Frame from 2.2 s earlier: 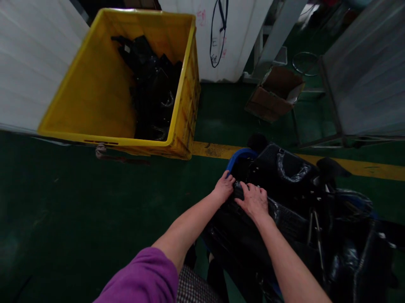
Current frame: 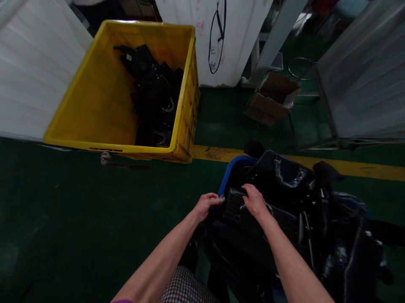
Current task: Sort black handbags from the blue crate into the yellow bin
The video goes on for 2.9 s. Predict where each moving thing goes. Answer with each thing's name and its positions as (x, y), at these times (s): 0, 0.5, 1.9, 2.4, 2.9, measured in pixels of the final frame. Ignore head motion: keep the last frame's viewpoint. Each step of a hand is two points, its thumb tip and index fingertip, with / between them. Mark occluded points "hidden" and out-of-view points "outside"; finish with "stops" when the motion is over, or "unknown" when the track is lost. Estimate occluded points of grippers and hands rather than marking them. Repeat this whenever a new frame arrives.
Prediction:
whitish pull rope: (221, 199) (214, 212) (220, 215) (220, 211) (216, 209)
black handbag with wrapped handle: (259, 217) (249, 241) stops
left hand: (223, 201)/(220, 202) (213, 214)/(213, 213) (213, 225)/(219, 219) (191, 241)/(196, 229) (184, 247)/(190, 237)

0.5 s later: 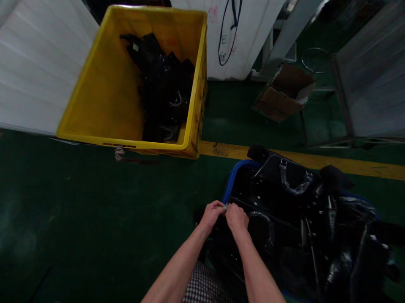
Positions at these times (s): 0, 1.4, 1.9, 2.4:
left hand: (226, 209)/(226, 208) (225, 220)/(230, 214) (204, 234)/(209, 223) (200, 241)/(205, 231)

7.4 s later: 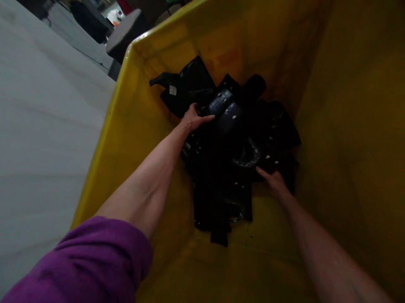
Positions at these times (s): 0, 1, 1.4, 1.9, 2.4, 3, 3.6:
stack of black handbags: (237, 143) (274, 271) hidden hidden hidden hidden hidden
right hand: (256, 168)/(262, 161) (349, 287)/(302, 254) unknown

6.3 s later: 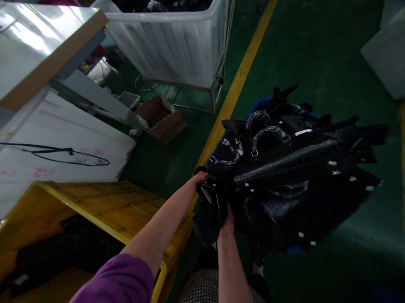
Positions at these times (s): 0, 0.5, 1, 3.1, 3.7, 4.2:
black studded crocodile-pattern handbag: (212, 206) (213, 204) (215, 201) (215, 196) stops
black crocodile-pattern handbag with wrapped handle: hidden hidden hidden outside outside (356, 249)

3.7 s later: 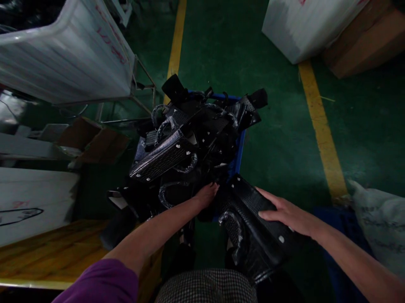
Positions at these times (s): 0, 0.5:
black crocodile-pattern handbag with wrapped handle: (254, 227) (245, 198)
right hand: (263, 212)/(253, 189) (245, 179)/(242, 178)

